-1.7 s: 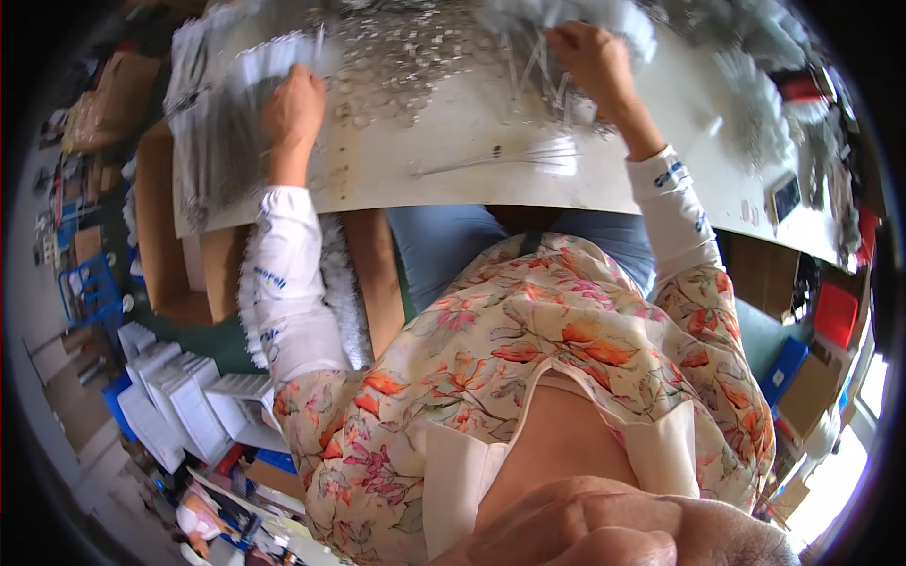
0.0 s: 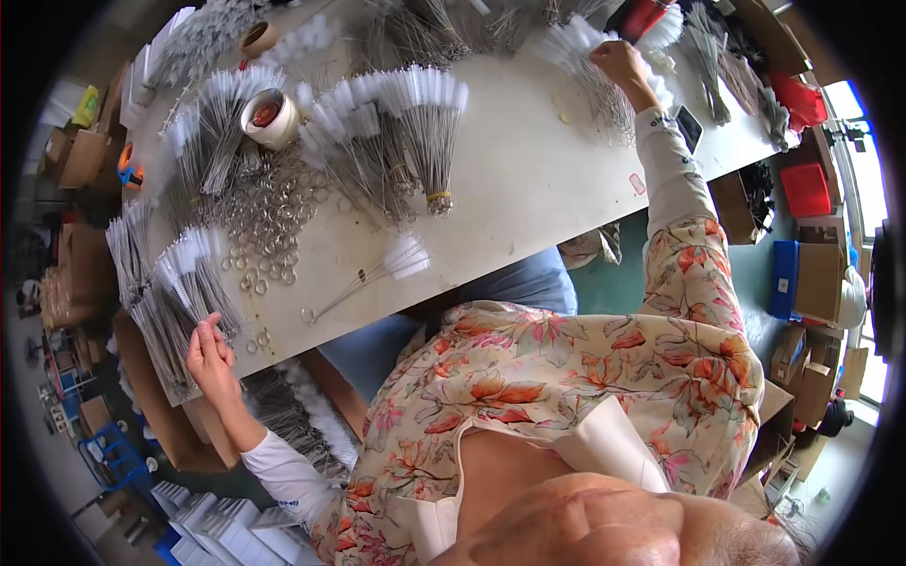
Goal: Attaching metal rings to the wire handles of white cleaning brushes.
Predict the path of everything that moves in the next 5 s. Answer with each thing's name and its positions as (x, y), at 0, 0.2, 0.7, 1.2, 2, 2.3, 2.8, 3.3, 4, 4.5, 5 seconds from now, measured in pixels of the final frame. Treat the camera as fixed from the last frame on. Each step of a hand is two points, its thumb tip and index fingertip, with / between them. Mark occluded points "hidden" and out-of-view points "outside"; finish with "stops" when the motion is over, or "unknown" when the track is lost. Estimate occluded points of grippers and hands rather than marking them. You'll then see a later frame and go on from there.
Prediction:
white brush set on a metal ring: (371, 277) (371, 277) (371, 277) (371, 277) (371, 277) (372, 266) (349, 317) (325, 357) (316, 375) (299, 360) (313, 339)
small bunch of white wire brushes: (612, 50) (664, 4) (436, 275) (596, 170) (466, 332) (604, 198) (392, 317) (330, 388) (331, 398) (286, 372) (326, 355)
left hand: (198, 323)/(211, 313) (235, 308)/(247, 293) (425, 225)/(408, 223) (448, 268)/(438, 253) (422, 335)/(405, 324) (320, 308)/(306, 304) (315, 350)/(312, 343) (299, 394)/(283, 382) (260, 402)/(252, 383) (244, 374)/(247, 362) (232, 333)/(243, 325)
right hand: (593, 49)/(598, 47) (640, 21)/(625, 16) (465, 179)/(435, 184) (555, 183)/(561, 185) (423, 327)/(430, 335) (519, 230)/(523, 226) (348, 343)/(343, 340) (332, 387)/(333, 383) (291, 388)/(286, 377) (275, 368)/(275, 364) (276, 346)/(271, 338)

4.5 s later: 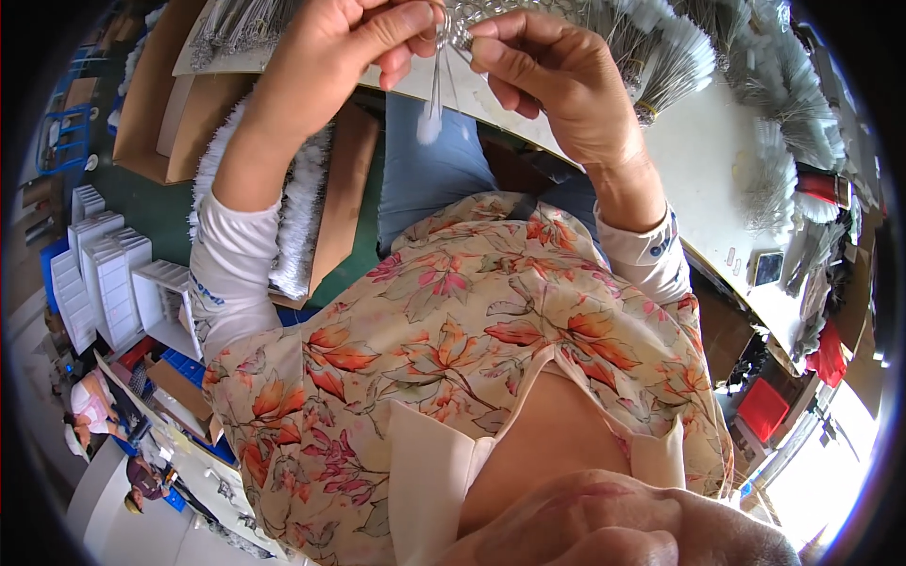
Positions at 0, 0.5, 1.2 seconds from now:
white brush set on a metal ring: (437, 82) (455, 85) (467, 91)
small bunch of white wire brushes: (474, 59) (502, 98) (521, 99)
left hand: (424, 13)/(436, 12) outside (449, 106)/(452, 93)
right hand: (479, 42)/(467, 44) (468, 38)/(464, 31) (478, 17)/(485, 34)

